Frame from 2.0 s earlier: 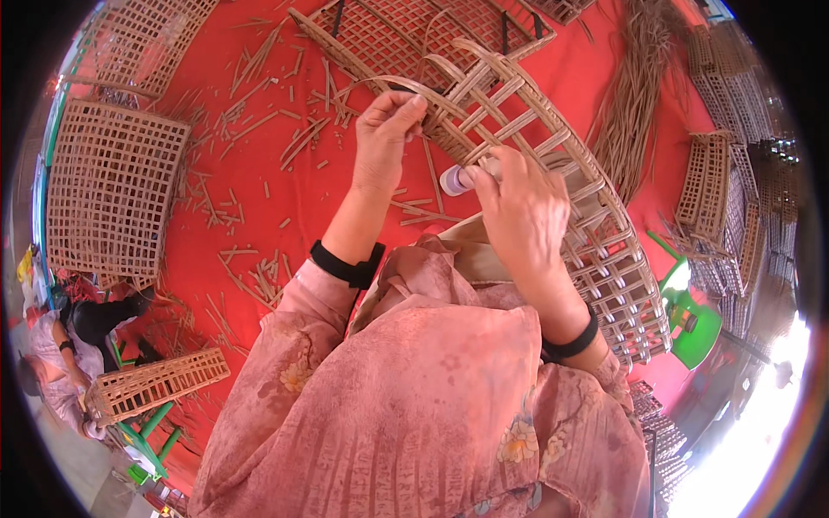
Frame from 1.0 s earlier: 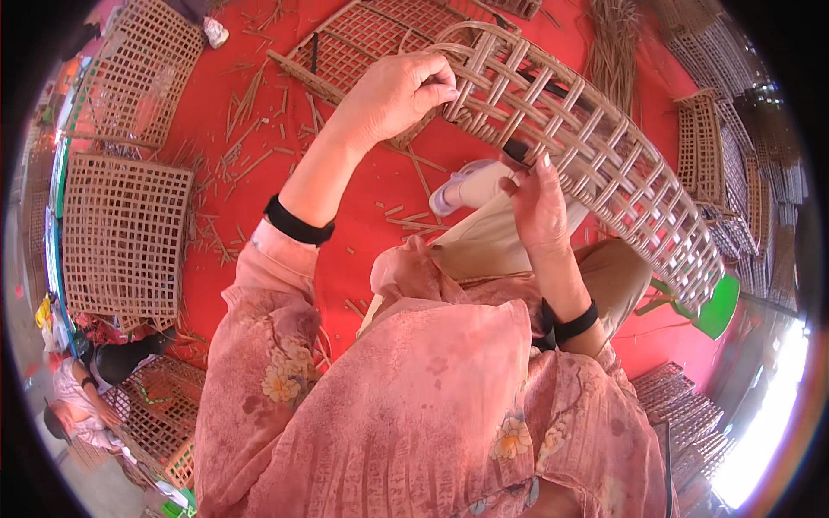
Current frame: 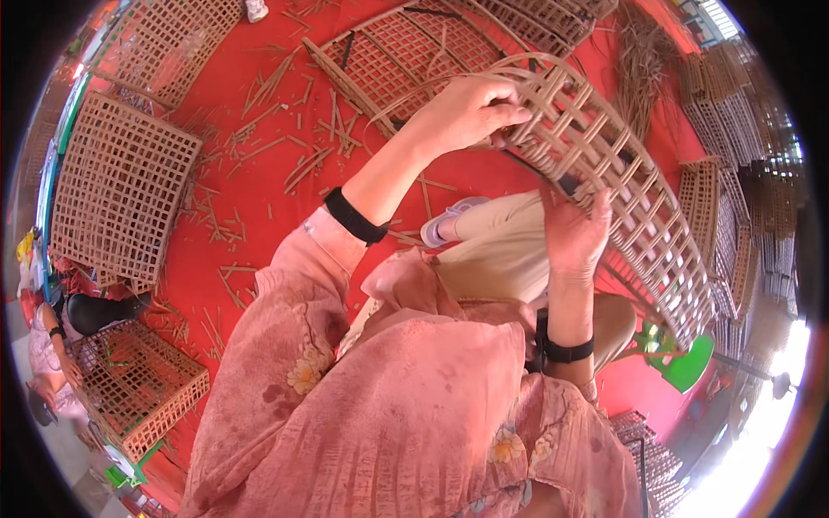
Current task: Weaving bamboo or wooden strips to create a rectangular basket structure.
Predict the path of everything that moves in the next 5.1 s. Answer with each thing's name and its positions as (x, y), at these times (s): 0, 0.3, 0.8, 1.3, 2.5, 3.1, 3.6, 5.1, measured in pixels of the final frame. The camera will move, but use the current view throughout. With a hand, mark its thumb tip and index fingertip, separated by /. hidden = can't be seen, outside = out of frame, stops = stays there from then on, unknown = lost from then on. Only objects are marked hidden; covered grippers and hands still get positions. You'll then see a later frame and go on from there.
woven rectangular basket with loose strip ends: (615, 181) (653, 213) (649, 267) (632, 268) (631, 267) (658, 201) (651, 183) (635, 172)
left hand: (532, 117)/(515, 120) (678, 274)/(655, 259) (593, 243)/(585, 241) (508, 193)/(498, 196) (591, 203)/(591, 161) (559, 134)/(564, 110) (514, 144)/(534, 98) (485, 97)/(483, 79)
right hand: (610, 190)/(594, 157) (713, 292)/(699, 261) (725, 371)/(720, 349) (722, 389)/(716, 373) (569, 257)/(533, 240) (578, 193)/(597, 161) (566, 162)/(586, 147) (516, 149)/(533, 125)

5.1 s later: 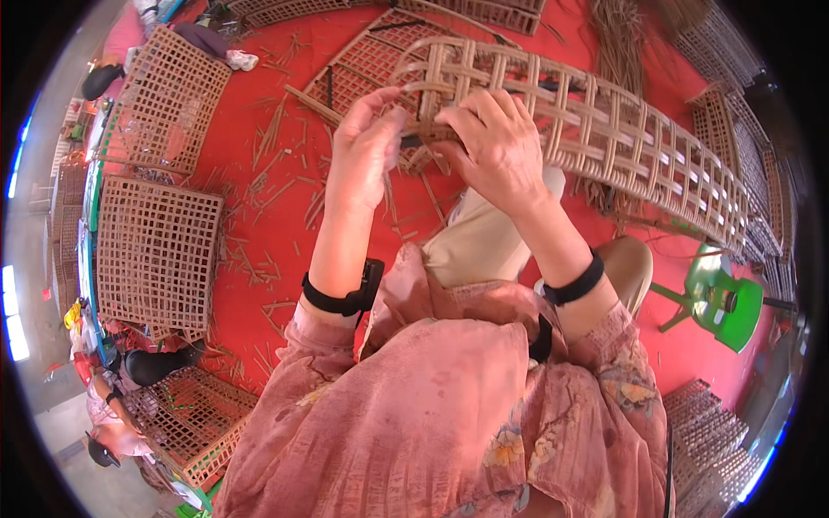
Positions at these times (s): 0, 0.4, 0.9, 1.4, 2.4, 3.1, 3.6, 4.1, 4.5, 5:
woven rectangular basket with loose strip ends: (583, 127) (606, 133) (613, 134) (612, 135) (613, 177) (622, 176) (631, 183) (637, 183) (641, 187) (647, 202)
left hand: (400, 112)/(400, 94) (432, 92)/(428, 65) (507, 138)/(510, 107) (562, 167)/(581, 134) (529, 181)/(566, 173) (556, 195)/(576, 171) (550, 186)/(572, 168) (558, 176)/(576, 155) (612, 225)/(641, 197) (604, 230)/(641, 226)
right hand: (448, 148)/(447, 121) (476, 140)/(483, 109) (542, 137)/(545, 119) (589, 171)/(600, 147) (609, 231)/(623, 209) (585, 213)/(598, 201) (593, 196)/(601, 191) (604, 205)/(620, 187) (634, 236)/(649, 218) (649, 260)/(670, 249)

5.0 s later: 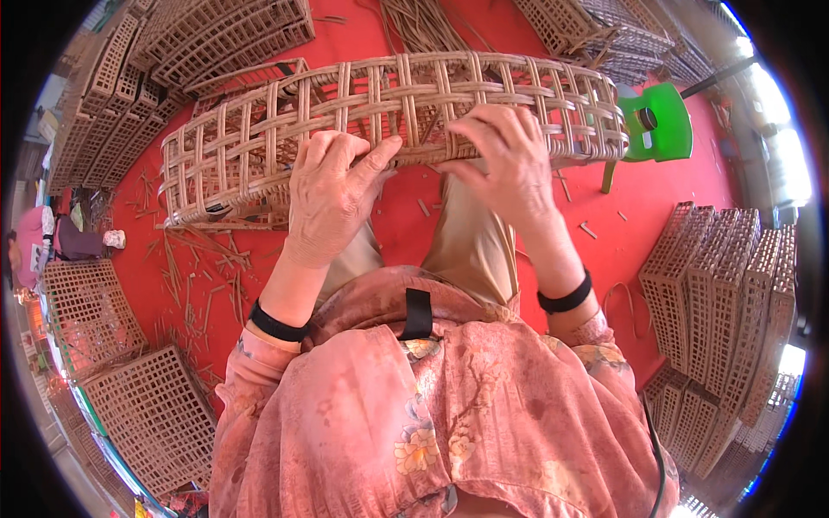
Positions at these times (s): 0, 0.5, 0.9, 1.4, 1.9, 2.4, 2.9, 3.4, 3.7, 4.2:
woven rectangular basket with loose strip ends: (392, 114) (400, 128) (424, 133) (440, 133) (459, 136) (475, 131) (496, 137) (510, 124) (518, 122) (486, 126)
left hand: (380, 175)/(400, 141) (363, 188)/(391, 160) (403, 192)/(406, 156) (416, 198)/(432, 157) (478, 196)/(497, 167) (531, 204)/(552, 172) (526, 208)/(551, 176) (568, 209)/(592, 172) (587, 196)/(608, 168) (589, 202)/(604, 180)
right hand: (450, 160)/(458, 131) (453, 186)/(463, 162) (448, 196)/(456, 170) (524, 200)/(533, 169) (520, 201)/(537, 180) (556, 206)/(566, 176) (620, 198)/(633, 194) (618, 169)/(613, 165) (631, 184)/(626, 178) (634, 199)/(627, 199)

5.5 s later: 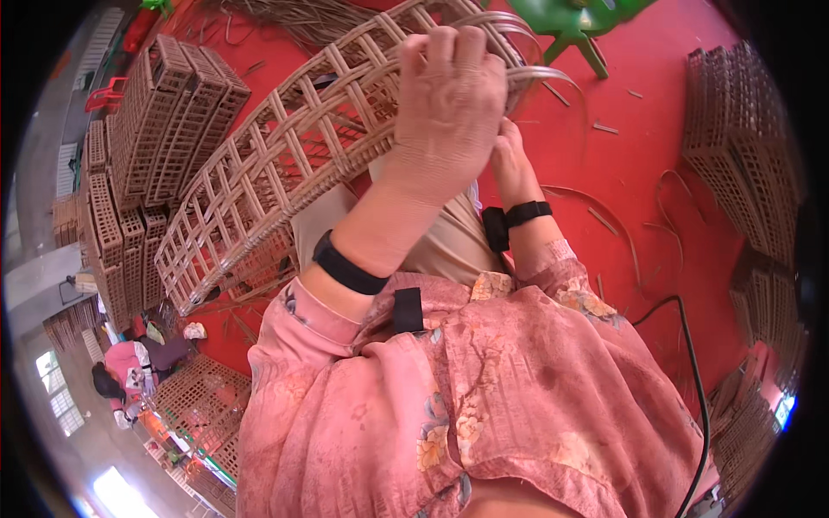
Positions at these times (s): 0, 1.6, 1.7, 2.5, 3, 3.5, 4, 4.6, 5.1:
woven rectangular basket with loose strip ends: (324, 136) (485, 62) (489, 80) (496, 126) (487, 119) (500, 127) (490, 128) (503, 93) (502, 101)
left hand: (486, 88)/(489, 66) (306, 179)/(284, 163) (311, 203)/(293, 187) (282, 222)/(262, 215) (187, 259)/(193, 258) (212, 268)/(230, 266) (312, 228)/(297, 197) (154, 126)/(183, 107) (314, 286)/(233, 200)
right hand: (479, 115)/(468, 106) (538, 104)/(524, 87) (553, 133)/(535, 118) (558, 195)/(534, 166) (490, 223)/(470, 231) (441, 248)/(409, 259) (771, 149)/(752, 133) (617, 33)/(602, 28) (670, 88)/(659, 66)

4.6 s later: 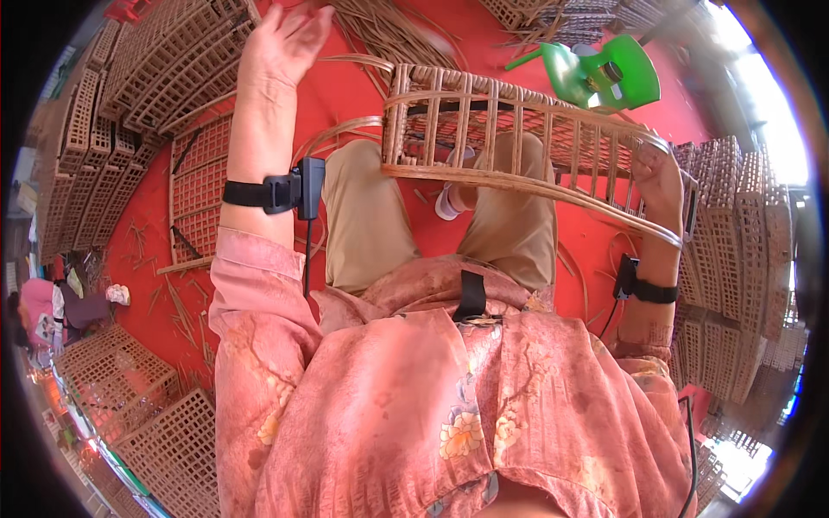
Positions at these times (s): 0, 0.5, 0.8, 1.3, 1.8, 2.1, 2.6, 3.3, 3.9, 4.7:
left hand: (282, 0)/(303, 9) (453, 222)/(438, 105) (493, 154)/(502, 104) (530, 123)/(547, 102) (580, 174)/(556, 160) (569, 158)/(539, 177) (174, 159)/(191, 185) (275, 151)/(276, 116) (332, 188)/(347, 212) (385, 204)/(402, 210)
right hand: (654, 133)/(644, 127) (671, 170)/(668, 157) (694, 190)/(689, 172) (601, 231)/(583, 199) (609, 175)/(587, 151) (692, 195)/(691, 186) (656, 130)/(636, 138) (311, 193)/(296, 224) (388, 199)/(374, 187) (411, 196)/(417, 181)

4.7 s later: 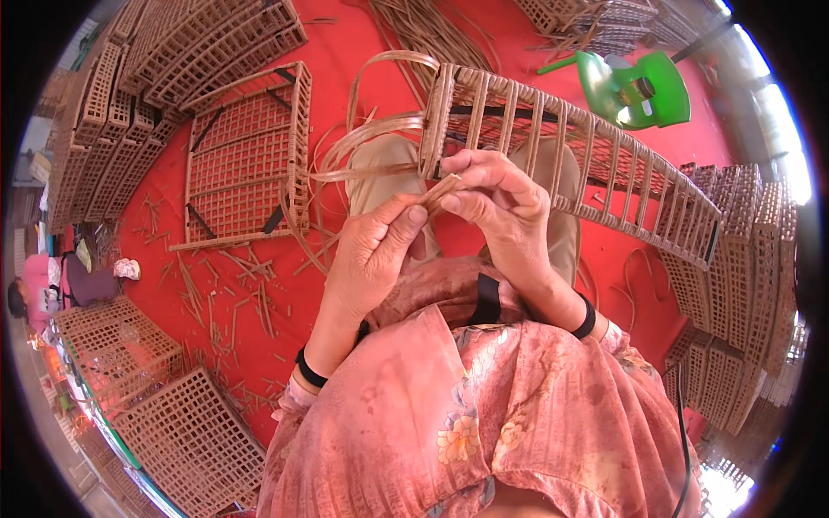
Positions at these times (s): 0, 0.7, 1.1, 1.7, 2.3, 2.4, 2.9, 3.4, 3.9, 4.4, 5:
left hand: (419, 206)/(434, 212) (443, 229)/(438, 201) (440, 226)/(442, 207) (409, 184)/(408, 168) (406, 177)/(403, 158) (407, 178)/(404, 158) (406, 177)/(405, 165) (423, 156)/(422, 147) (419, 150)/(412, 132) (462, 147)/(453, 126) (483, 139)/(483, 123)
right hand: (447, 200)/(455, 186) (463, 200)/(469, 192) (469, 203)/(475, 197) (512, 124)/(507, 120) (507, 141)/(504, 131) (509, 141)/(506, 131) (501, 143)/(503, 135) (469, 139)/(472, 122) (513, 150)/(514, 156) (523, 149)/(521, 130) (537, 166)/(545, 167)

